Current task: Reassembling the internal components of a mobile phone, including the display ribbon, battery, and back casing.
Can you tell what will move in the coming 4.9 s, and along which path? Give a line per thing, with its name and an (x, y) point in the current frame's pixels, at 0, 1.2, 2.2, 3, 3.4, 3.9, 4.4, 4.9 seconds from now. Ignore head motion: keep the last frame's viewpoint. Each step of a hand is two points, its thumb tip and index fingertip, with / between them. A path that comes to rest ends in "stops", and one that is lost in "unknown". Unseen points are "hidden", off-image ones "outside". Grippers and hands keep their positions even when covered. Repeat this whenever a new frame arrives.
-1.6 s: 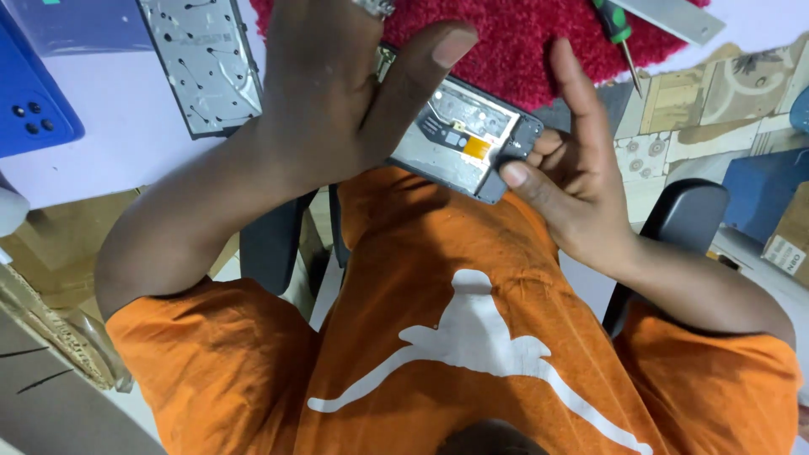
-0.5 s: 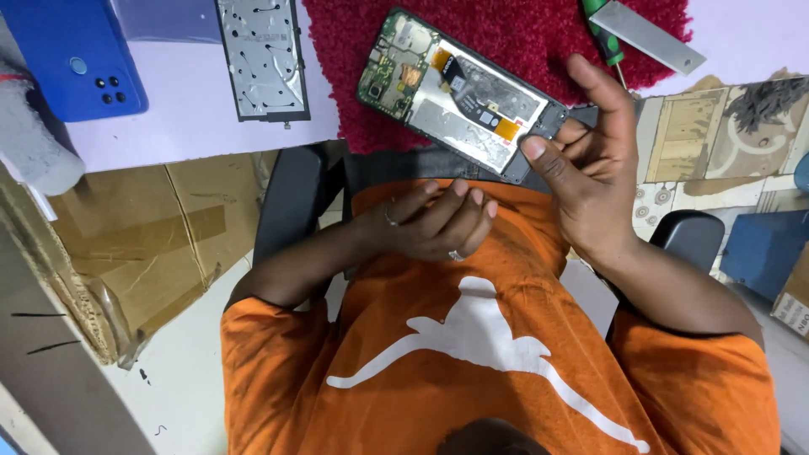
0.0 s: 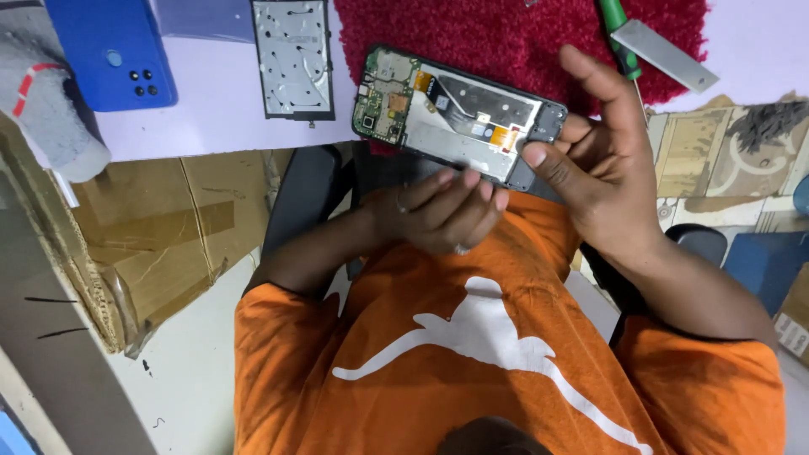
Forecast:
opened phone with black display: (459, 118) (427, 83) (378, 79) stops
silver phone battery with black edges: (295, 58) (295, 58) (295, 58) (389, 89) (421, 85) (465, 78) (460, 77) (449, 51)
left hand: (502, 201)/(502, 196) (506, 154)/(513, 135) (364, 77)/(217, 73) (359, 138)/(290, 136) (452, 191)/(421, 221) (287, 71)/(275, 35) (299, 67)/(283, 29) (468, 183)/(417, 113)
right hand: (525, 147)/(565, 58) (537, 94)/(527, 74) unknown

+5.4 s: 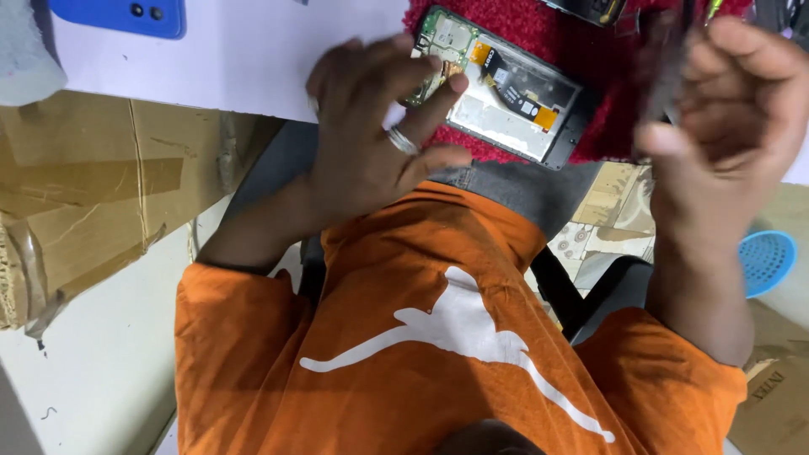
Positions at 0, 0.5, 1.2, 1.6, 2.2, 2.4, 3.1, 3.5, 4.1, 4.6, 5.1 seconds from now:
opened phone with black display: (503, 88) (503, 88) (491, 82) (484, 75) (479, 76) (475, 75) (480, 75) (476, 77) (479, 74) stops
silver phone battery with black edges: (667, 70) (373, 71) (281, 63) (279, 56) stops
left hand: (470, 162)/(460, 78) (393, 136)/(252, 22) (438, 168)/(412, 70) (464, 155)/(453, 36) (457, 166)/(454, 32) (459, 165)/(454, 31) (464, 160)/(456, 38) (464, 166)/(456, 38) (467, 163)/(457, 42) (462, 165)/(453, 42) (467, 157)/(442, 64)
right hand: (647, 139)/(731, 37) (420, 154)/(416, 93) (496, 193)/(510, 103) (482, 166)/(488, 75) (470, 153)/(473, 49) (469, 149)/(466, 42) (477, 125)/(474, 42) (473, 123)/(460, 39) (469, 117)/(471, 40) (472, 101)/(471, 40) (472, 84)/(474, 35)

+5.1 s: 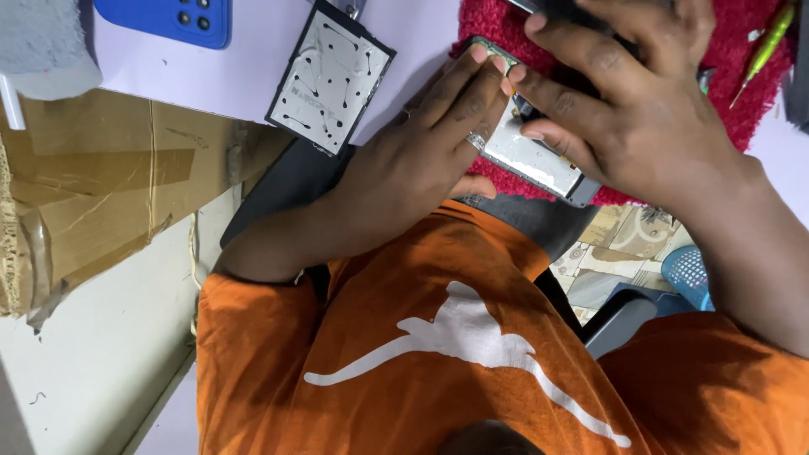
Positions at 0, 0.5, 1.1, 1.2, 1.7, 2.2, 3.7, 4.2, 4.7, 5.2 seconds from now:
opened phone with black display: (528, 121) (528, 122) (528, 124) (527, 124) (529, 132) (529, 132) (530, 127) (529, 122) (522, 123) (510, 117)
silver phone battery with black edges: (330, 80) (330, 80) (330, 80) (330, 80) (330, 80) (324, 117) (550, 141) (548, 136) (535, 129) (527, 122)
left hand: (499, 193)/(489, 104) (494, 198)/(507, 79) (504, 196)/(509, 81) (504, 191)/(510, 84) (457, 177)/(391, 84) (351, 145)/(212, 121) (496, 200)/(459, 101) (501, 190)/(457, 91) (501, 181)/(520, 164) (522, 171)/(521, 154)
right hand: (519, 130)/(525, 81) (606, 104)/(548, 71) (532, 117)/(520, 94) (527, 124)/(525, 90) (595, 231)/(580, 185) (390, 252)/(362, 224) (529, 178)/(545, 119) (529, 181)/(536, 120) (507, 210)/(540, 121) (514, 184)/(544, 115)

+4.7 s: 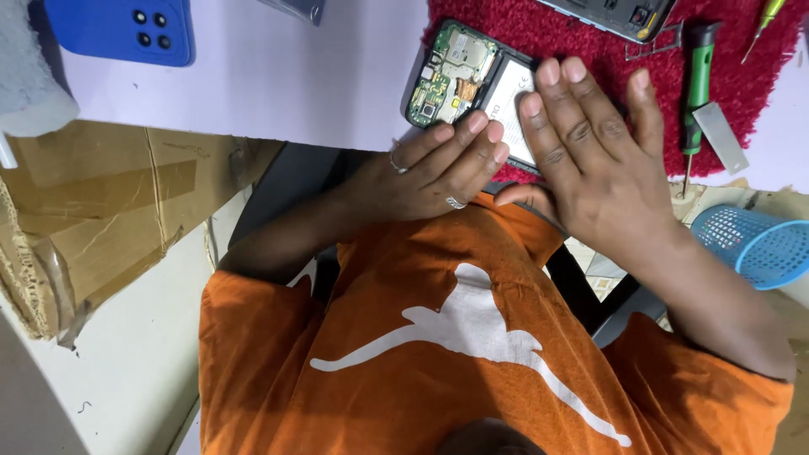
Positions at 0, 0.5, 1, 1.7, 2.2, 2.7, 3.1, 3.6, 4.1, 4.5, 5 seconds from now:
opened phone with black display: (506, 101) (492, 97) (487, 92) (496, 96) (493, 94) (489, 94) (492, 95) (483, 94) (504, 94) stops
silver phone battery with black edges: (518, 107) (511, 103) (501, 89) (506, 113) (510, 129) (511, 129) (513, 128) (504, 130) (533, 104) stops
left hand: (489, 166)/(505, 147) (508, 154)/(504, 136) (496, 164)/(503, 135) (491, 171)/(505, 141) (498, 169)/(505, 131) (477, 151)/(499, 140) (502, 146)/(501, 132) (503, 158)/(499, 123) (505, 132)/(503, 136) (497, 129)/(503, 140) (475, 227)/(473, 210)
right hand: (497, 197)/(523, 99) (502, 169)/(526, 91) (492, 107)/(479, 74) (506, 91)/(483, 86) (496, 82)/(481, 75) (488, 95)/(476, 69) (502, 83)/(477, 76) (495, 83)/(469, 62) (544, 171)/(527, 134) (511, 170)/(527, 136) (600, 180)/(551, 136)

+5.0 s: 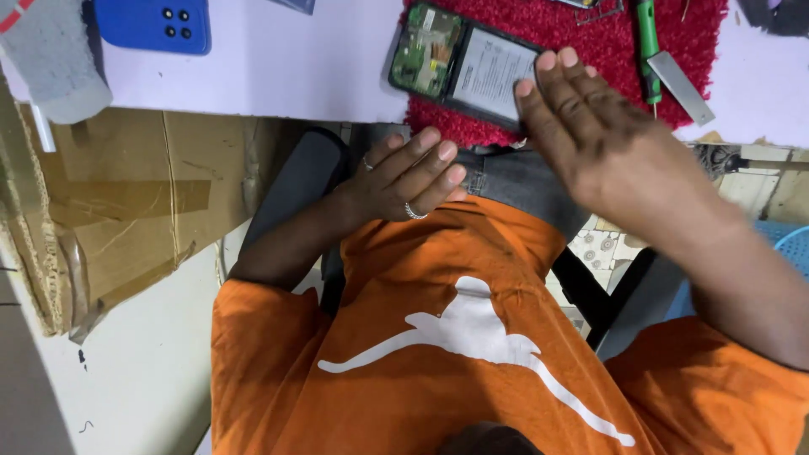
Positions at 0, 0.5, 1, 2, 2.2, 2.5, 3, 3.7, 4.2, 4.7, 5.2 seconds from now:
opened phone with black display: (483, 71) (487, 54) (506, 88) (516, 117) (544, 143) (549, 146) (546, 147) (547, 143) (538, 128) (517, 88) (517, 84)
left hand: (465, 198)/(458, 172) (448, 119)/(367, 45) (528, 96)/(487, 30) (531, 111)/(518, 32) (554, 145)/(558, 78) (559, 151)/(566, 76) (554, 147)/(563, 75) (556, 152)/(562, 73) (545, 136)/(539, 49) (528, 98)/(501, 20) (527, 97)/(503, 21)
right hand: (574, 139)/(519, 92) (530, 106)/(538, 86) (509, 159)/(523, 140) (585, 159)/(579, 133) (590, 162)/(590, 155) (576, 170)/(587, 174) (561, 181)/(577, 186) (559, 178)/(573, 182) (558, 157)/(570, 157) (552, 110)/(550, 100) (551, 109)/(549, 99)

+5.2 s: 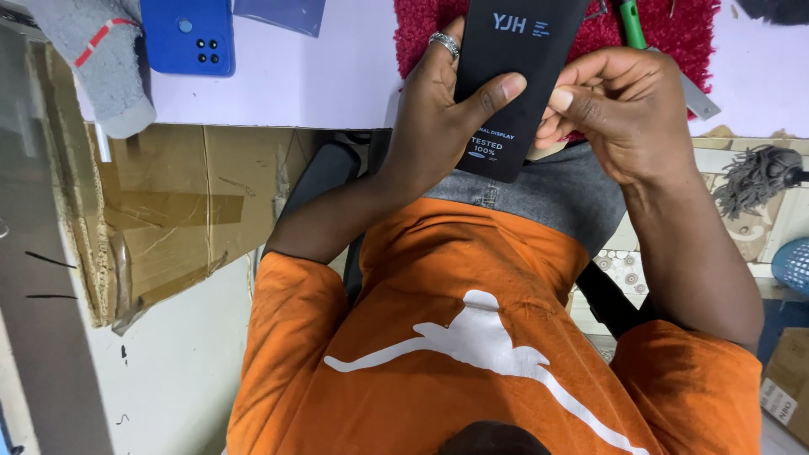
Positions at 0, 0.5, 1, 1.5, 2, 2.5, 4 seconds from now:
left hand: (518, 80)/(495, 15) (520, 78)/(500, 23) (520, 77)/(500, 20) (519, 77)/(495, 12) (516, 79)/(479, 11) (516, 79)/(484, 12) (517, 79)/(478, 7)

